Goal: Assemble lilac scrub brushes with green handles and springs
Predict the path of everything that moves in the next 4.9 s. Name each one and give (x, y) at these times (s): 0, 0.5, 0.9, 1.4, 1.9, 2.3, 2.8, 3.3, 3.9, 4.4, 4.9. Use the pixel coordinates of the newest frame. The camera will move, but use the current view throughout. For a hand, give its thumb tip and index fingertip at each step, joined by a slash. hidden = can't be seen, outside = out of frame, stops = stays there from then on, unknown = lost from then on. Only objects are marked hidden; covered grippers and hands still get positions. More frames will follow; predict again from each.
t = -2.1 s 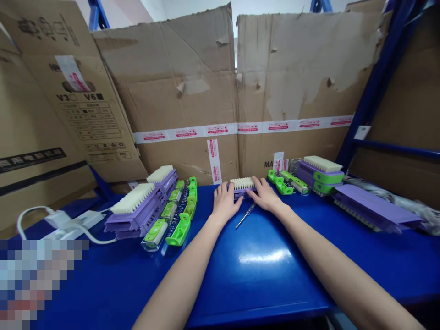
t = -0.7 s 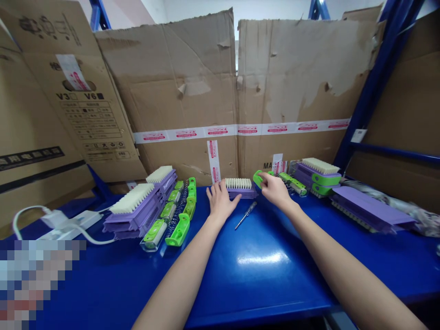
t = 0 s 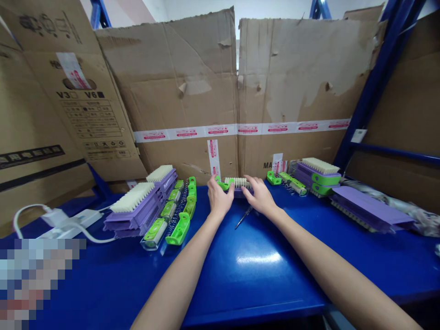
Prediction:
lilac scrub brush with white bristles: (238, 187) (243, 187) (243, 188) (244, 190) (245, 191) (245, 193) (243, 191) (244, 190) (238, 192) stops
green plastic end cap: (222, 184) (238, 195) (236, 194) (231, 195) (231, 196) (232, 196) (230, 195) (232, 193) (229, 195) stops
left hand: (231, 184)/(217, 175) (246, 201)/(237, 180) (244, 199)/(235, 180) (239, 205)/(233, 185) (237, 203)/(233, 184) (239, 205)/(234, 184) (235, 203)/(234, 182) (239, 202)/(236, 182) (233, 203)/(233, 184) (235, 206)/(235, 184) (236, 208)/(235, 188)
right hand: (243, 187)/(242, 176) (249, 197)/(246, 176) (247, 198)/(245, 178) (246, 203)/(248, 186) (248, 203)/(248, 187) (253, 206)/(249, 188) (252, 197)/(239, 176) (249, 196)/(240, 176) (248, 197)/(236, 178) (247, 198)/(235, 179) (247, 199)/(233, 180)

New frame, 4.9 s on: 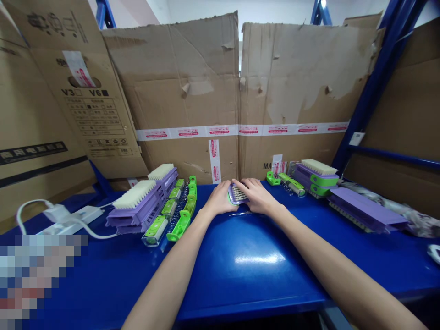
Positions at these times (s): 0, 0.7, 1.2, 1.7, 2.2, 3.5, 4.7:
left hand: (236, 207)/(235, 187) (238, 202)/(231, 180) (233, 197)/(225, 180) (230, 195)/(224, 180) (229, 194)/(223, 180) (233, 195)/(226, 182) (233, 197)/(226, 179)
right hand: (247, 198)/(233, 179) (244, 198)/(241, 174) (246, 196)/(249, 177) (255, 185)/(257, 174) (250, 191)/(249, 179) (253, 192)/(254, 179) (290, 181)/(293, 179)

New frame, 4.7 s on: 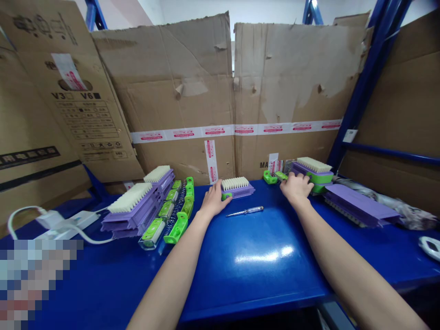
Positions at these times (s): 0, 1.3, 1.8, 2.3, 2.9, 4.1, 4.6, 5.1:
lilac scrub brush with white bristles: (237, 188) (236, 187) (230, 184) stops
green plastic end cap: (226, 195) (225, 194) (218, 191) stops
left hand: (230, 197)/(223, 180) (230, 196)/(221, 179) (219, 191)/(211, 179) (236, 200)/(238, 194) (236, 201)/(238, 199) stops
right hand: (287, 180)/(290, 178) (291, 182)/(288, 178) (281, 175)/(277, 171) (245, 194)/(237, 192) (284, 187)/(284, 184) (285, 179)/(281, 175) (283, 183)/(282, 178) (284, 188)/(279, 181)

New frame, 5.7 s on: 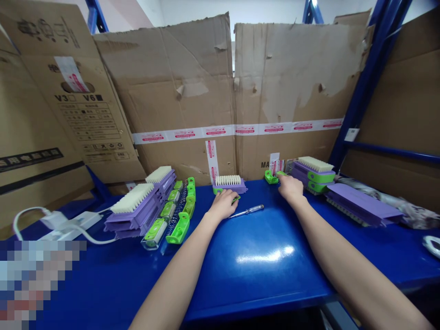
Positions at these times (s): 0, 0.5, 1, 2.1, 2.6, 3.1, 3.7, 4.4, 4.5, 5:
metal coil spring: hidden hidden hidden (280, 191) (277, 187) (268, 180) (262, 181) (254, 184) stops
left hand: (237, 201)/(239, 199) (237, 201)/(239, 199) (237, 201)/(239, 199) (237, 201)/(239, 198) (237, 200)/(238, 198) (236, 200)/(238, 197) (235, 199)/(231, 195) (234, 192)/(236, 190) stops
right hand: (283, 186)/(278, 180) (285, 186)/(283, 183) (285, 189)/(282, 186) (285, 188)/(286, 184) (272, 175)/(275, 168) (269, 182)/(271, 177) (253, 177)/(256, 174) (239, 189)/(242, 187) (239, 190)/(242, 187) (240, 183)/(245, 186)

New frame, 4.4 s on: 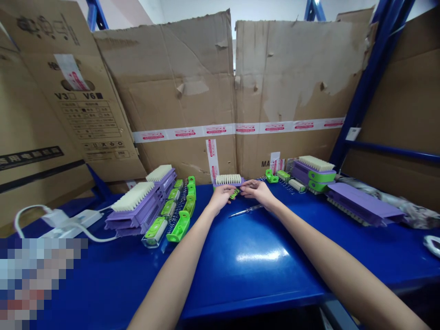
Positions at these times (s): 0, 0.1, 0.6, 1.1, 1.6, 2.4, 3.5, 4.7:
left hand: (235, 190)/(236, 189) (236, 191)/(236, 188) (236, 191)/(238, 187) (238, 193)/(235, 183) (235, 192)/(234, 185) (243, 194)/(243, 188) (242, 196)/(241, 185) (240, 197)/(240, 185)

